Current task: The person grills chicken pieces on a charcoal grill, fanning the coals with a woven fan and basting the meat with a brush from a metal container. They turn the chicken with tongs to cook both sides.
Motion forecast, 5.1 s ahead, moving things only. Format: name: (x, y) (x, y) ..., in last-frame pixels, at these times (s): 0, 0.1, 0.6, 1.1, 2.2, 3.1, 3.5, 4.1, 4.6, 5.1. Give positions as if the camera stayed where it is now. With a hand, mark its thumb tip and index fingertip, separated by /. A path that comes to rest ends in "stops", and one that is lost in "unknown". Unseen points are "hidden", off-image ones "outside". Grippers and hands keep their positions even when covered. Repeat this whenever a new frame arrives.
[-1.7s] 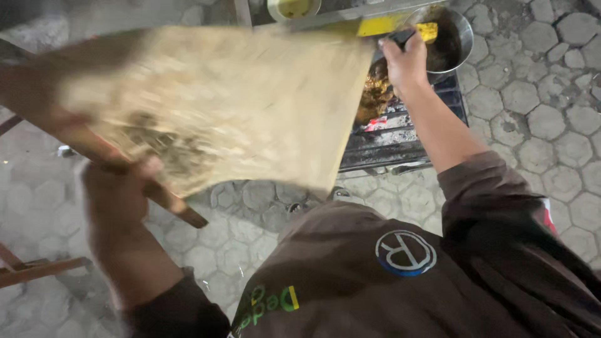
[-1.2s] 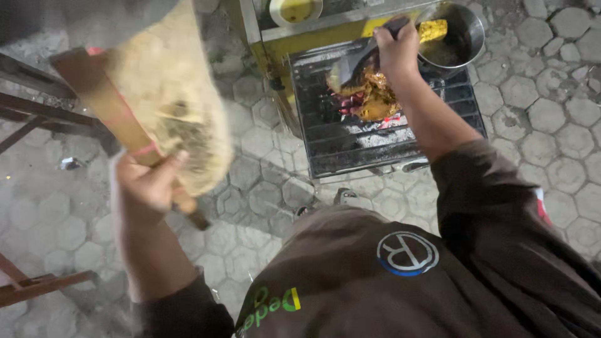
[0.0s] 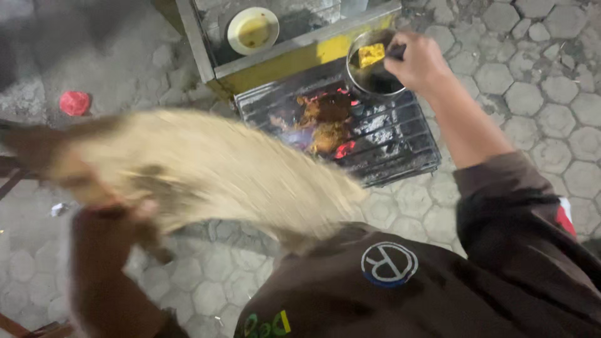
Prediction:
woven bamboo hand fan: (193, 174) (140, 135) (185, 158) (112, 119) (141, 154) (165, 118) (118, 141) (150, 128) (140, 149) (169, 155)
black-handled basting brush: (394, 53) (396, 47) (363, 48) (370, 45) (321, 75) (339, 63) (381, 36) (366, 53) (356, 94) (304, 95)
left hand: (154, 203)/(149, 199) (142, 199)/(139, 196) (135, 207)/(132, 204) (125, 187)/(116, 190) (142, 176)/(131, 169) (162, 150)/(154, 140) (137, 177)/(129, 166) (131, 171)/(121, 167) (130, 183)/(128, 172) (131, 187)/(127, 183)
right hand: (389, 57)/(395, 48) (384, 56)/(391, 47) (365, 49)/(362, 36) (373, 35)/(378, 26) (320, 65)/(325, 60) (343, 54)/(348, 51) (377, 29)/(387, 21) (373, 41)/(380, 33) (345, 94)/(350, 86) (304, 102)/(307, 91)

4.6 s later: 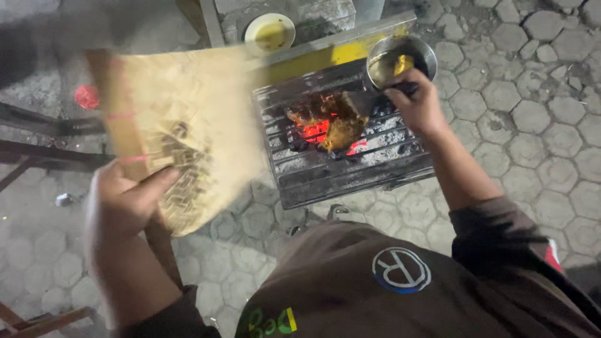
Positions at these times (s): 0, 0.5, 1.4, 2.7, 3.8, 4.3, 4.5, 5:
woven bamboo hand fan: (178, 131) (203, 142) (223, 148) (188, 128) (236, 137) (293, 124) (254, 118) (271, 129)
black-handled basting brush: (394, 92) (341, 91) (415, 67) (394, 58) (377, 89) (429, 80) (439, 61) (410, 60)
left hand: (166, 166)/(164, 155) (163, 173)/(158, 169) (203, 174)/(201, 163) (203, 161)/(199, 151) (246, 161)/(240, 153) (258, 147)/(244, 141) (256, 147)/(243, 143) (238, 152)/(230, 150)
right hand: (383, 92)/(389, 84) (339, 98)/(343, 87) (423, 48)/(430, 48) (393, 51)/(401, 45) (393, 77)/(401, 73) (427, 75)/(434, 73) (443, 57)/(451, 52) (412, 62)/(421, 50)

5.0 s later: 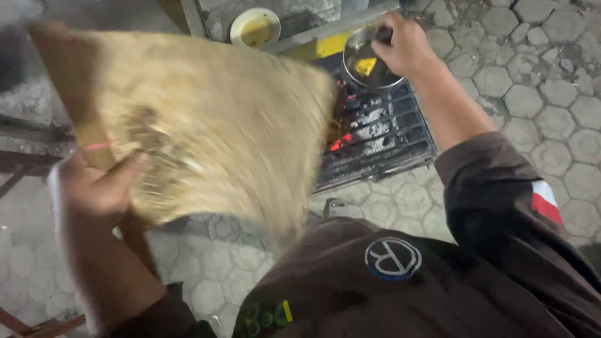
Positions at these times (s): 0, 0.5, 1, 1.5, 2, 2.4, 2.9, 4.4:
woven bamboo hand fan: (193, 127) (151, 117) (222, 125) (151, 105) (247, 130) (269, 137) (179, 127) (221, 143)
black-handled basting brush: (377, 36) (377, 48) (412, 77) (393, 83) (427, 106) (428, 114) (434, 39) (419, 33)
left hand: (143, 158)/(135, 155) (155, 154)/(142, 144) (165, 157)/(152, 151) (165, 150)/(156, 140) (176, 155)/(171, 140) (207, 154)/(200, 149) (185, 162)/(175, 160) (187, 174)/(183, 164)
right hand: (381, 38)/(390, 22) (383, 32)/(396, 25) (414, 55)/(424, 48) (409, 75)/(419, 74) (429, 97)/(436, 100) (417, 110)/(423, 109) (447, 28)/(457, 24) (420, 27)/(431, 20)

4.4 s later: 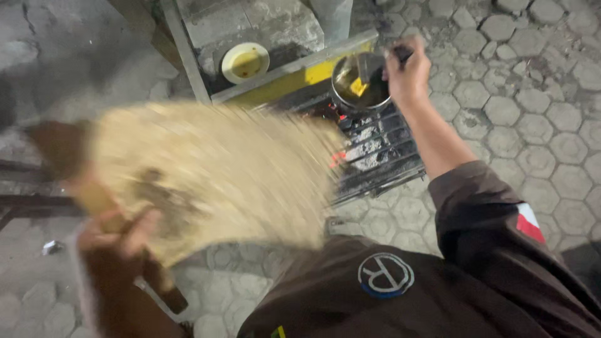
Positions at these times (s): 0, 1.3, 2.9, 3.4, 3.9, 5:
woven bamboo hand fan: (197, 178) (226, 174) (142, 167) (239, 151) (172, 152) (201, 171)
black-handled basting brush: (383, 64) (391, 63) (400, 72) (385, 65) (372, 60) (360, 83)
left hand: (163, 212)/(159, 202) (175, 207)/(168, 208) (175, 199)/(170, 195) (192, 187)/(173, 175) (193, 193)/(182, 183) (200, 201)/(194, 202)
right hand: (384, 58)/(393, 52) (399, 47)/(408, 39) (408, 65)/(414, 59) unknown

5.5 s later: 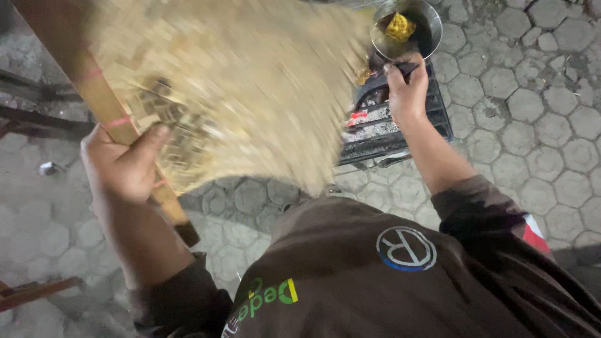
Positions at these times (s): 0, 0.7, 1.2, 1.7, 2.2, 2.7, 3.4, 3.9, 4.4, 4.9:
woven bamboo hand fan: (211, 89) (240, 91) (190, 68) (246, 89) (200, 82) (240, 124) (219, 108) (202, 99) (295, 117) (231, 96)
black-handled basting brush: (377, 81) (403, 83) (375, 106) (401, 128) (432, 27) (401, 24) (425, 45) (387, 92) (423, 61) (398, 82)
left hand: (169, 133)/(165, 122) (196, 118)/(185, 110) (204, 115)/(194, 114) (203, 119)/(191, 115) (208, 134)/(197, 121) (187, 163)/(179, 161) (168, 134)/(154, 118) (212, 130)/(202, 126) (244, 148)/(236, 146) (225, 124)/(218, 120)
right hand: (393, 63)/(401, 57) (395, 82)/(405, 75) (375, 121)/(378, 113) (385, 126)/(388, 118) (439, 17)/(450, 7) (400, 30)/(405, 14) (451, 30)/(462, 22) (401, 79)/(407, 77) (413, 61)/(424, 53) (406, 84)/(407, 78)

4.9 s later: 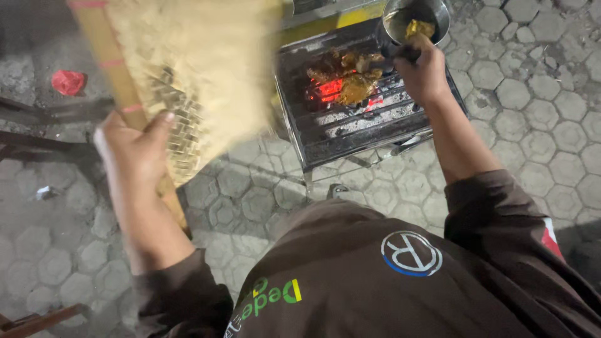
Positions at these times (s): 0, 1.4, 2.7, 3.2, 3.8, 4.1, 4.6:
woven bamboo hand fan: (183, 75) (57, 83) outside outside outside outside (13, 179)
black-handled basting brush: (387, 60) outside (326, 3) (318, 17) (357, 12) outside outside
left hand: (179, 112)/(171, 107) (85, 151)/(81, 162) outside outside outside outside (38, 221)/(17, 214)
right hand: (397, 61)/(397, 54) outside outside (358, 2)/(363, 2) (406, 17)/(415, 24) outside (435, 132)/(440, 113)

